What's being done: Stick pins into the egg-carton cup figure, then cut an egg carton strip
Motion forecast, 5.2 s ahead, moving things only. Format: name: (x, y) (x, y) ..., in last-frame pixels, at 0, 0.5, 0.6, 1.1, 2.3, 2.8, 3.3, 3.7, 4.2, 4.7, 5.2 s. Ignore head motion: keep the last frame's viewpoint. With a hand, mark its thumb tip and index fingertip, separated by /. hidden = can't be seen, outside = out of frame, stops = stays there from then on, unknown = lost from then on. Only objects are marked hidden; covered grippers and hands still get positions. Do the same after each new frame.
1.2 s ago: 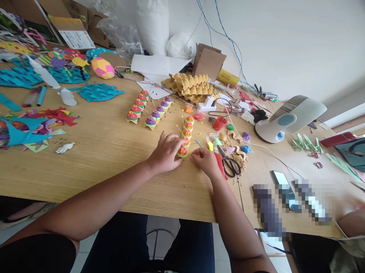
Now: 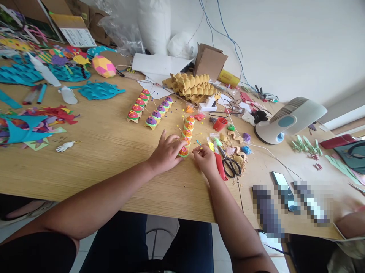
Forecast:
left hand: (182, 156)/(187, 145) (181, 156)/(187, 145) (181, 156)/(187, 146) (181, 155)/(188, 145) (181, 155)/(188, 145) (182, 156)/(189, 143) (183, 156)/(187, 139) (185, 162)/(187, 158) (190, 176)/(195, 170) (194, 187)/(199, 183) (160, 122)/(161, 125)

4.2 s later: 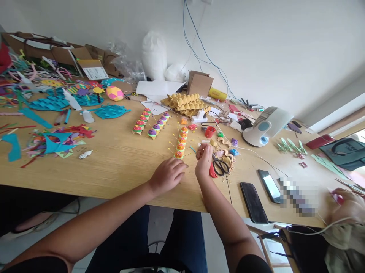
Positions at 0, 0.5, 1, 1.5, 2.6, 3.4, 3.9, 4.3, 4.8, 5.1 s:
left hand: (184, 172)/(188, 167) (186, 178)/(190, 175) (159, 132)/(160, 135) (167, 135)/(168, 138) stops
right hand: (207, 146)/(202, 146) (195, 157)/(185, 159) (212, 135)/(211, 136) (193, 131)/(194, 130) (189, 128)/(191, 130) stops

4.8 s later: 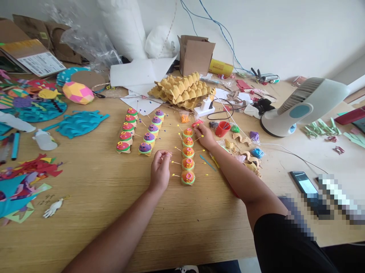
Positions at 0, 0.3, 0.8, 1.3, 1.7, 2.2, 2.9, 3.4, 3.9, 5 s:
left hand: (168, 153)/(169, 155) (168, 153)/(169, 155) (168, 152)/(169, 155) (168, 153)/(169, 155) (168, 153)/(169, 155) (168, 152)/(169, 155) (168, 153)/(169, 155) (166, 152)/(168, 155) (158, 154)/(160, 155) (151, 156)/(153, 155)
right hand: (194, 130)/(196, 132) (193, 129)/(196, 132) (192, 131)/(195, 131) (194, 130)/(196, 132) (195, 131)/(196, 132) (195, 132)/(195, 131) (195, 135)/(193, 129) (207, 126)/(207, 121) (215, 153)/(215, 149) (185, 178)/(188, 166)

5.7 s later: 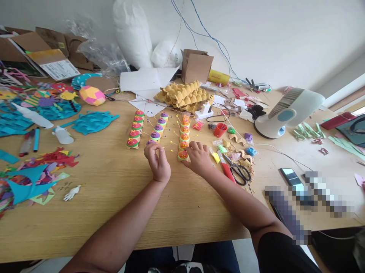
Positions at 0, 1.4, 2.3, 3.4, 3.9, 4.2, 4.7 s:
plain yellow egg carton strip: hidden hidden (199, 88) (196, 89) (205, 91) (214, 170) (190, 219)
left hand: (161, 148)/(161, 148) (171, 156)/(173, 155) (194, 170)/(198, 167) (179, 95)/(178, 98) (168, 126)/(171, 122) (164, 214)/(173, 209) (141, 239)/(141, 230)
right hand: (183, 161)/(186, 152) (203, 154)/(205, 149) (198, 164)/(194, 161) (185, 173)/(186, 176) (194, 165)/(187, 161) (201, 164)/(193, 161) (212, 154)/(207, 155)

